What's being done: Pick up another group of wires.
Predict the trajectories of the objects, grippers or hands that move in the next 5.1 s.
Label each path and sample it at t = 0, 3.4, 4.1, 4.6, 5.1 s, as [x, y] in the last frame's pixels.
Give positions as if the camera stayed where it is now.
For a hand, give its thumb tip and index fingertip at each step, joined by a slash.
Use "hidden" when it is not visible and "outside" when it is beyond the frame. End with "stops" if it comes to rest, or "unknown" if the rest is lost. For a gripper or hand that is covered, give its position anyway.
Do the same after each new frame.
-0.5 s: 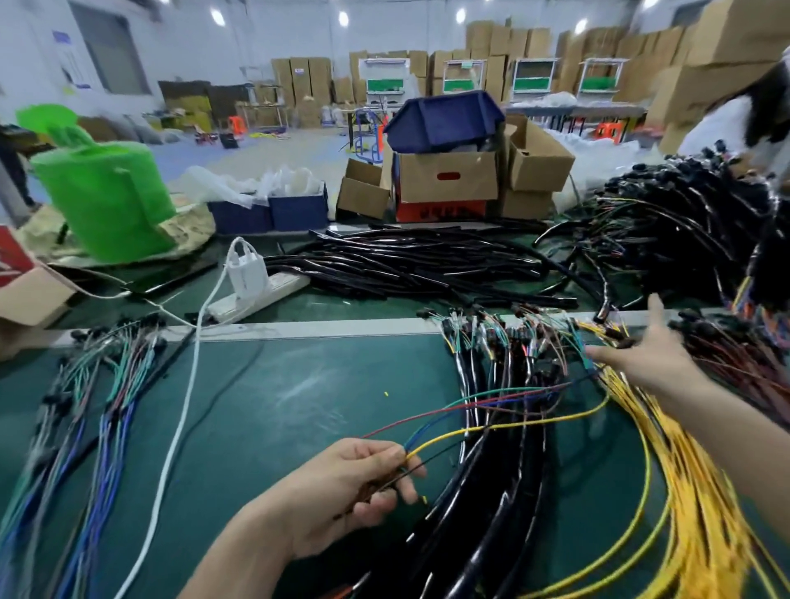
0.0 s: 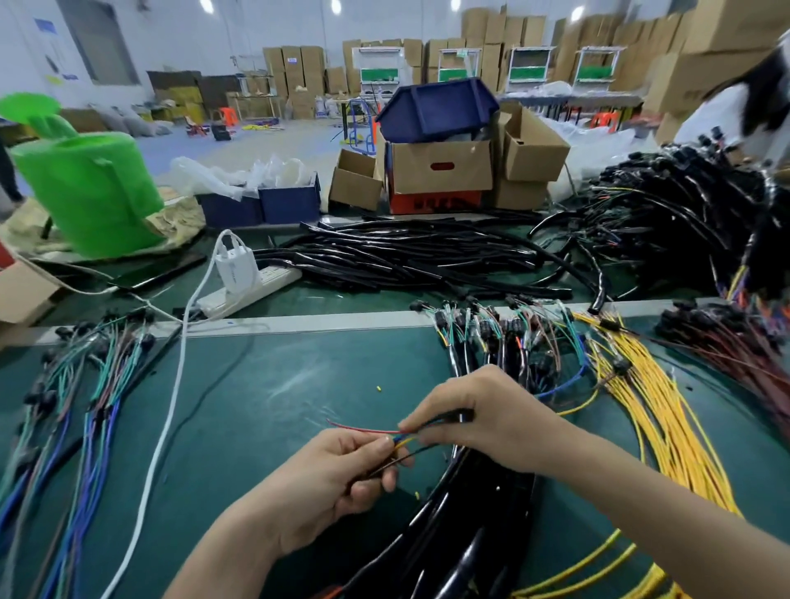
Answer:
multicolored wire bundle: [549, 398] hidden [535, 430] [465, 421] [485, 427]

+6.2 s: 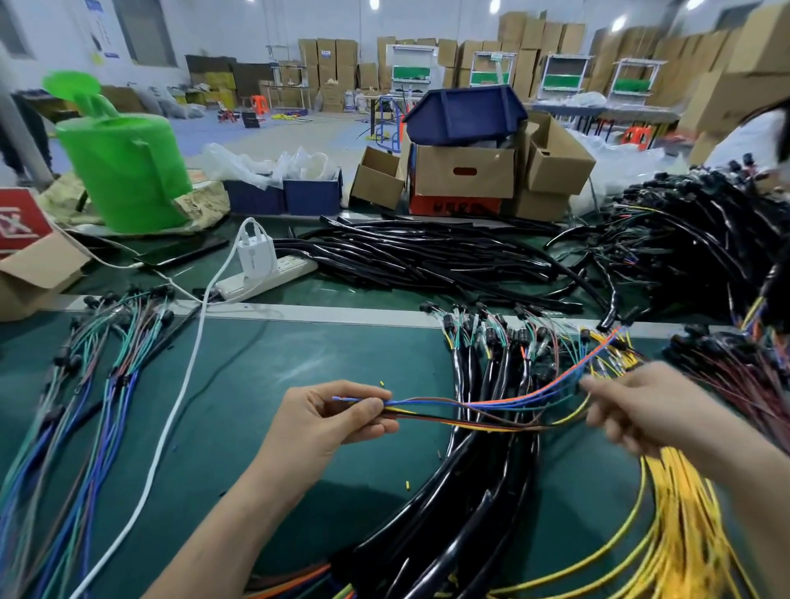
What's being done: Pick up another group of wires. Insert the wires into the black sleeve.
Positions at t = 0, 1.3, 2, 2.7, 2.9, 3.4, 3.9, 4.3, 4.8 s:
multicolored wire bundle: [500, 417] [563, 438] [561, 433] [561, 421] [563, 414] [584, 411] [607, 412] [603, 423] [608, 424]
orange and blue wire pair: [506, 403] [568, 426] [566, 425] [567, 411] [570, 407] [588, 405] [607, 409] [603, 419] [609, 419]
black sleeve: hidden hidden hidden hidden hidden hidden hidden [502, 132] [288, 398]
left hand: [377, 404]/[390, 403] [379, 401]/[394, 404] [402, 412]/[416, 397] [393, 427]/[406, 401] [395, 438]/[408, 406] [425, 413]/[400, 419] [430, 281]/[448, 269] [495, 134]/[514, 118] [423, 385]/[425, 377]
right hand: [579, 369]/[589, 418] [412, 417]/[409, 421] [406, 416]/[412, 417] [409, 423]/[410, 411] [409, 426]/[416, 418] [426, 423]/[428, 415] [441, 419]/[432, 400] [429, 423]/[431, 408] [460, 393]/[448, 385]

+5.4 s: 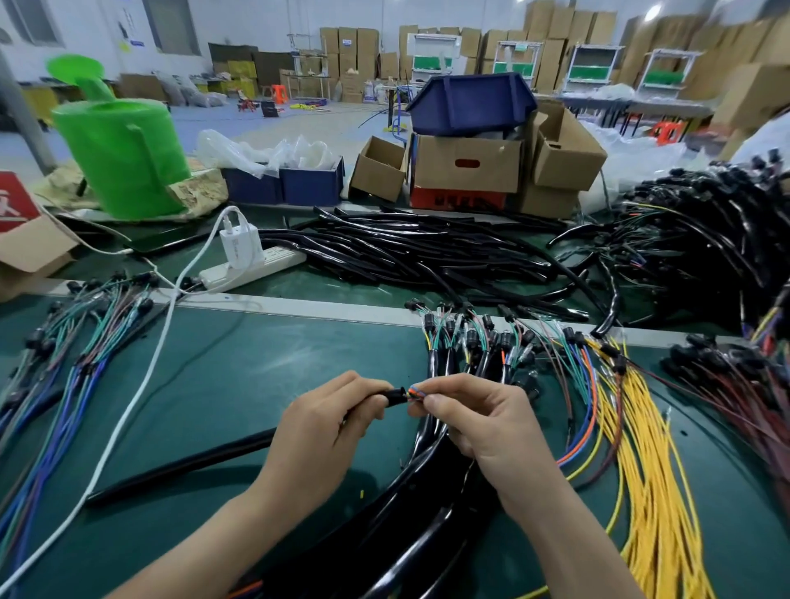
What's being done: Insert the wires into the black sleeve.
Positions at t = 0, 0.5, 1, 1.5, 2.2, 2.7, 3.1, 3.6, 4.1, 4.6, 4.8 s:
black sleeve: [241, 447] [240, 460] [235, 469] [218, 468] [231, 496] [243, 521] [358, 425] [231, 487] [221, 540] [418, 429] [392, 441]
left hand: [383, 393]/[395, 393] [384, 395]/[402, 393] [389, 403]/[407, 403] [391, 406]/[411, 399] [384, 417]/[405, 418] [373, 418]/[394, 424] [397, 435]/[385, 466] [404, 426]/[406, 453] [409, 402]/[417, 432] [425, 426]/[418, 439] [447, 436]/[442, 440]
right hand: [426, 404]/[413, 394] [413, 401]/[404, 398] [411, 403]/[415, 406] [413, 407]/[411, 417] [410, 419]/[411, 423] [402, 424]/[396, 422] [403, 438]/[405, 441] [421, 435]/[422, 438] [433, 413]/[443, 420] [440, 422]/[431, 417] [430, 412]/[425, 408]

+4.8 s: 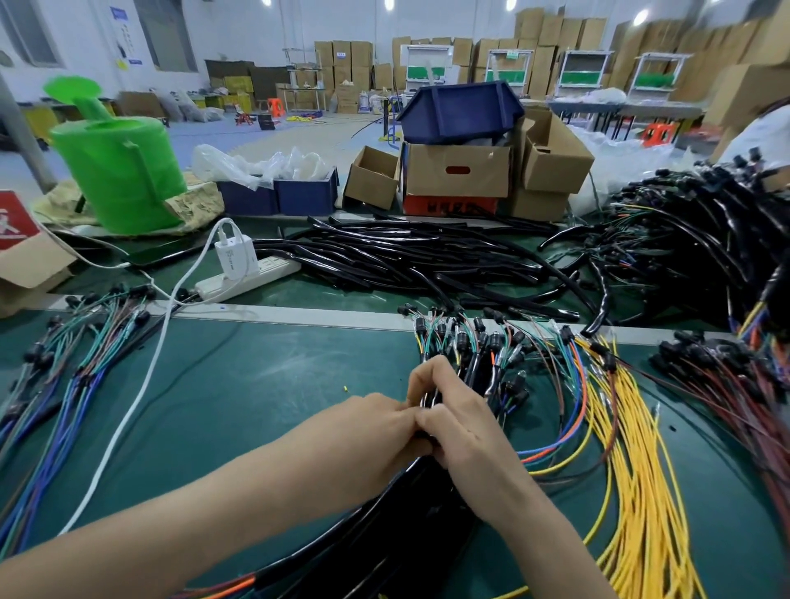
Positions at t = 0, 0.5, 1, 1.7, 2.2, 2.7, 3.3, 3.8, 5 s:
multicolored wire bundle: [562, 442] [510, 377] [413, 364] [466, 370] [486, 347] [478, 367] [463, 434] [459, 469] [488, 334]
orange and blue wire pair: [567, 435] [504, 379] [405, 366] [465, 370] [487, 349] [481, 370] [461, 455] [455, 497] hidden
black sleeve: [381, 442] [298, 480] [179, 535] [209, 527] [254, 513] [236, 548] [402, 461] [416, 504] [349, 433]
left hand: [436, 435]/[432, 440] [397, 418]/[372, 460] [380, 375]/[383, 416] [416, 398]/[394, 419] [435, 370]/[407, 400] [458, 398]/[428, 424] [417, 488]/[433, 469] [426, 504]/[497, 440] [158, 491]/[196, 465]
right hand: [416, 412]/[412, 408] [377, 369]/[361, 354] [392, 320]/[410, 332] [447, 359]/[473, 345] [474, 360]/[486, 343] [452, 375]/[472, 344] [527, 420]/[515, 430] [512, 459]/[507, 482] [484, 289]/[501, 247]

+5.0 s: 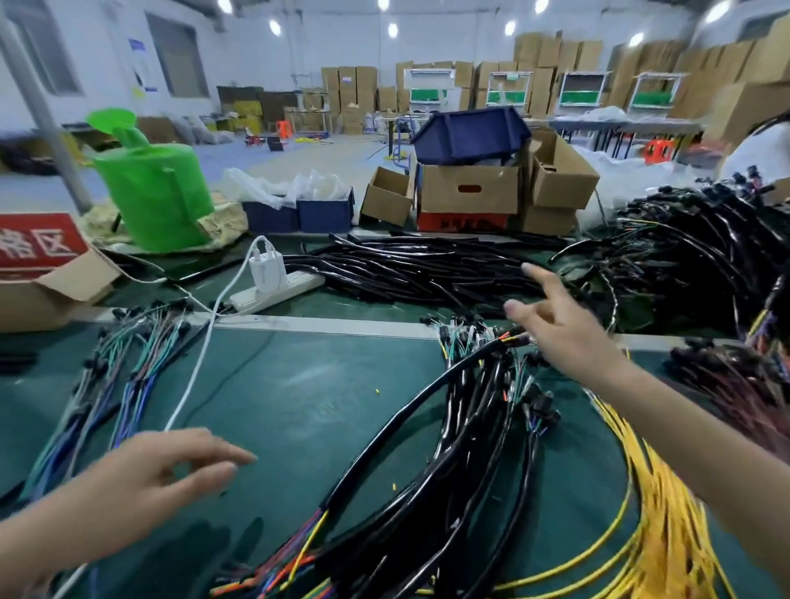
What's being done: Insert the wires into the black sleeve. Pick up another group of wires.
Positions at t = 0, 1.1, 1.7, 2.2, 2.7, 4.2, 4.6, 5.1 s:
black sleeve: [389, 426] [398, 410] stops
blue, green and brown wire group: hidden [68, 240] [451, 417] [510, 326] [488, 364] [480, 372] [488, 382] [483, 367]
yellow wire: hidden hidden hidden hidden [640, 475] [659, 336] [545, 343] [513, 343]
left hand: [231, 471]/[256, 453] outside unknown
right hand: [508, 296]/[521, 258] [421, 403]/[410, 406] [566, 346]/[541, 367] [579, 316]/[589, 324] [624, 464]/[643, 466] [672, 269]/[667, 284] [609, 224]/[602, 237] [593, 259]/[586, 266]

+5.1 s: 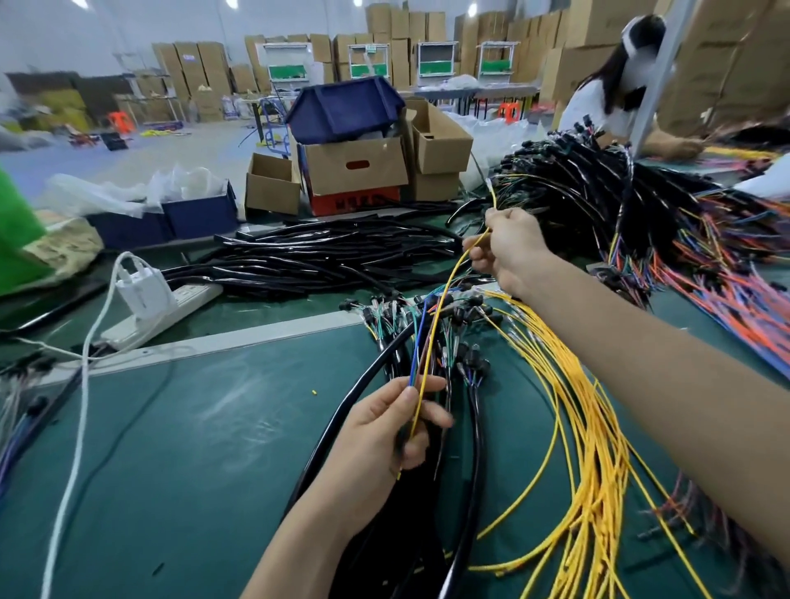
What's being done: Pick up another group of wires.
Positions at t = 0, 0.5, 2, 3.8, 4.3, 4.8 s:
blue, green and brown wire group: [420, 340] [414, 336] [411, 339] hidden hidden [436, 339]
yellow wire: [439, 309] [419, 342] [417, 342] hidden hidden [444, 347]
red and black wire pair: hidden hidden [599, 206] hidden hidden [464, 335]
orange and blue wire pair: hidden hidden hidden [784, 356] outside outside
left hand: [421, 392]/[447, 389] [414, 398]/[428, 404] [418, 398]/[435, 405] unknown
right hand: [490, 215]/[486, 222] [661, 332]/[636, 341] [613, 142]/[606, 154] [755, 340]/[765, 340] outside outside

